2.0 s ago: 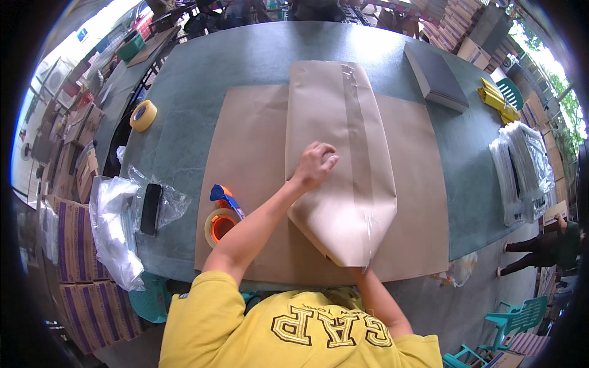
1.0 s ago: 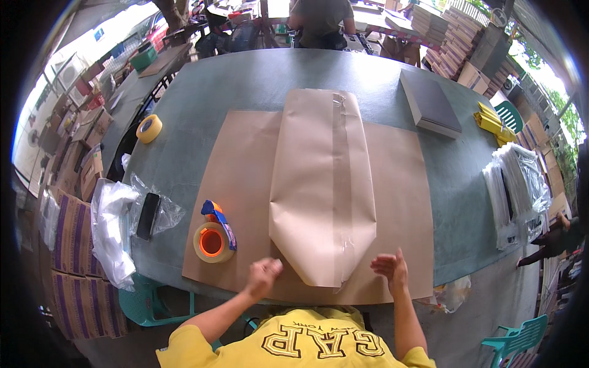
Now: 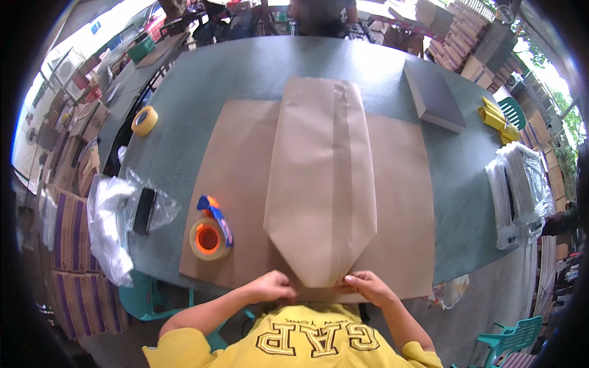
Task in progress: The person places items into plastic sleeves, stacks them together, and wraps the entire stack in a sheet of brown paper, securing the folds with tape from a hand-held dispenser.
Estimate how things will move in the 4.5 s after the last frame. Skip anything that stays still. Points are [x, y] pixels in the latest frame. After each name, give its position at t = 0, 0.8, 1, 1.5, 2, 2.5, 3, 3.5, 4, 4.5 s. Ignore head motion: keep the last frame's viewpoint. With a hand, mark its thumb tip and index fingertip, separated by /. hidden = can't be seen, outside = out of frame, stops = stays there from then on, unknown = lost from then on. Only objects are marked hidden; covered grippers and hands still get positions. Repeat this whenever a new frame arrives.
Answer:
brown paper-wrapped package: [320, 167] [324, 155] [325, 154] [323, 155] [320, 154] [323, 156] [322, 155] [320, 155] [319, 158] [323, 159]
left hand: [294, 289]/[295, 291] [318, 227]/[323, 192] [296, 249]/[311, 222] [282, 237]/[303, 225] [276, 243]/[297, 232] [312, 250]/[316, 244] [304, 238]/[311, 233] [308, 227]/[308, 222] [309, 225]/[306, 220] [257, 213]/[245, 200]
right hand: [347, 277]/[336, 281] [331, 248]/[334, 207] [343, 255]/[344, 224] [322, 247]/[311, 210] [322, 241]/[312, 207] [323, 232]/[313, 209] [337, 230]/[334, 226] [336, 232]/[340, 208] [360, 234]/[350, 221] [320, 196]/[306, 208]

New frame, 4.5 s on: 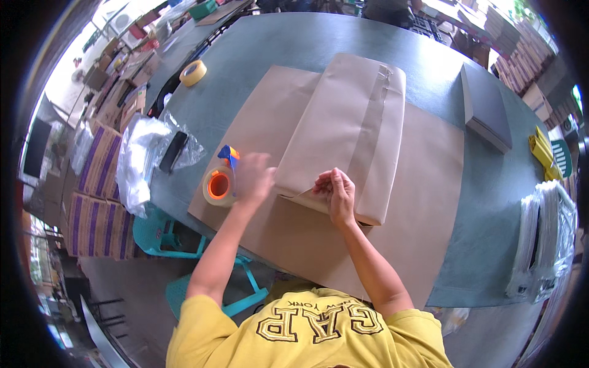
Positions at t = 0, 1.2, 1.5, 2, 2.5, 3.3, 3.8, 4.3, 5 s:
brown paper-wrapped package: [348, 136] [354, 136] [352, 140] [350, 139] [349, 136] [345, 134] [347, 131] [355, 141] [413, 191]
blue and orange tape dispenser: [222, 178] [332, 189] [303, 179] [290, 177] [291, 174] [257, 156] [227, 151] [222, 161] [222, 161]
left hand: [272, 175]/[264, 160] [317, 193]/[339, 184] [297, 189]/[319, 173] [299, 185]/[312, 172] [306, 183]/[317, 172] [257, 183]/[266, 179] [237, 161]/[244, 146] [274, 200]/[276, 188] [393, 153]/[382, 149]
right hand: [334, 172]/[318, 180] [366, 184]/[363, 176] [364, 183]/[356, 179] [372, 187]/[365, 180] [368, 202]/[403, 195] [335, 172]/[357, 159] [274, 174]/[283, 147] [336, 225]/[340, 191] [428, 221]/[434, 226]

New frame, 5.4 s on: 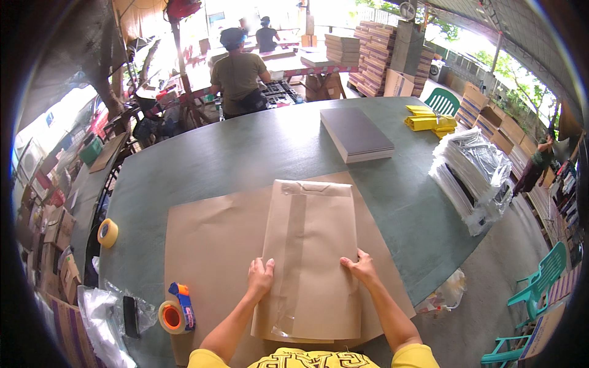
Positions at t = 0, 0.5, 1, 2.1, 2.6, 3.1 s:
brown paper-wrapped package: [310, 258] [289, 264] [285, 266] [298, 262] [299, 267] [297, 272]
left hand: [269, 260]/[260, 258] [267, 361]/[263, 354] [285, 308]/[278, 302] [265, 277]/[255, 273] [272, 281]/[262, 276] [341, 319]/[328, 312]
right hand: [341, 259]/[350, 251] outside [311, 321]/[306, 310] [307, 320]/[306, 308] [308, 321]/[308, 308] [340, 317]/[332, 312]

